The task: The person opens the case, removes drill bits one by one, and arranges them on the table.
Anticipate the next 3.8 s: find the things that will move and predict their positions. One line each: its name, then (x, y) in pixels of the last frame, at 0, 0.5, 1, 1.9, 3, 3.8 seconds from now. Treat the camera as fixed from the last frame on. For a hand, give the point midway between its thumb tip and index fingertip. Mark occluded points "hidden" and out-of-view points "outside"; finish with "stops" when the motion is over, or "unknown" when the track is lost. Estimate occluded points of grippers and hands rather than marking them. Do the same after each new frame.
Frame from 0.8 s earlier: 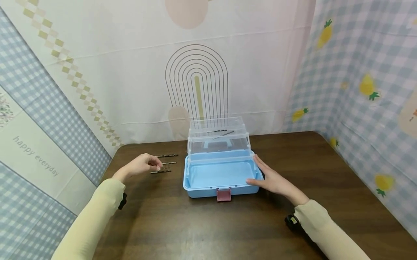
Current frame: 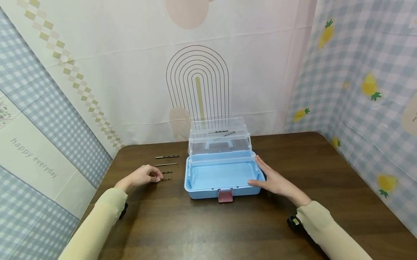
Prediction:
left hand: (163, 179) (162, 179) (163, 179) (164, 178) (159, 141) (169, 114)

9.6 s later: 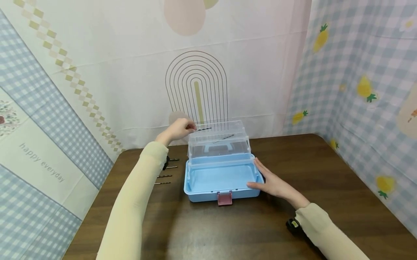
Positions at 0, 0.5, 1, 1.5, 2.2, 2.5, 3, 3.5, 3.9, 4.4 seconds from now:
medium black drill bit: (202, 129) (185, 125) (169, 126) (164, 130) (159, 149) (160, 157) (160, 169) (163, 180) (165, 187) (165, 189)
left hand: (197, 130) (180, 127) (164, 127) (158, 133) (155, 152) (156, 159) (155, 171) (158, 181) (159, 186) (160, 189)

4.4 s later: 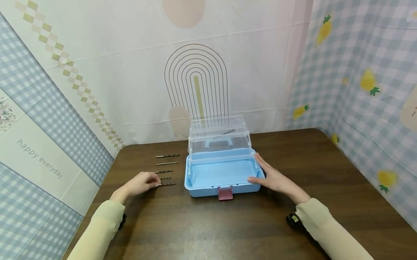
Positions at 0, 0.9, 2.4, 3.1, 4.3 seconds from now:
left hand: (161, 184) (161, 185) (158, 186) (154, 170) (181, 120)

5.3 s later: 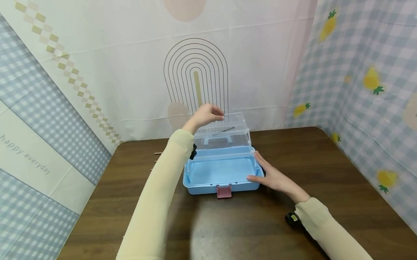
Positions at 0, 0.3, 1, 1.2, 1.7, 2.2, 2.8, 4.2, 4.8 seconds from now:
long silver drill bit: (224, 131) (224, 131) (224, 130) (223, 130) (222, 130) (222, 129) (221, 124) (173, 118) (164, 128)

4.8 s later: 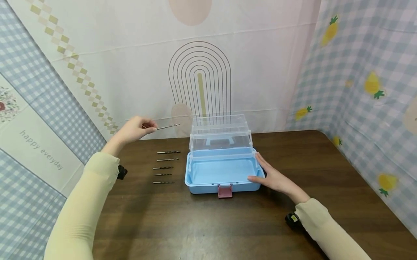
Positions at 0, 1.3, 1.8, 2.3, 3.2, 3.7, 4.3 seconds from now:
long silver drill bit: (167, 127) (164, 164) (165, 180) (165, 189) (163, 193) stops
left hand: (158, 129) (155, 166) (156, 180) (156, 188) (155, 193) stops

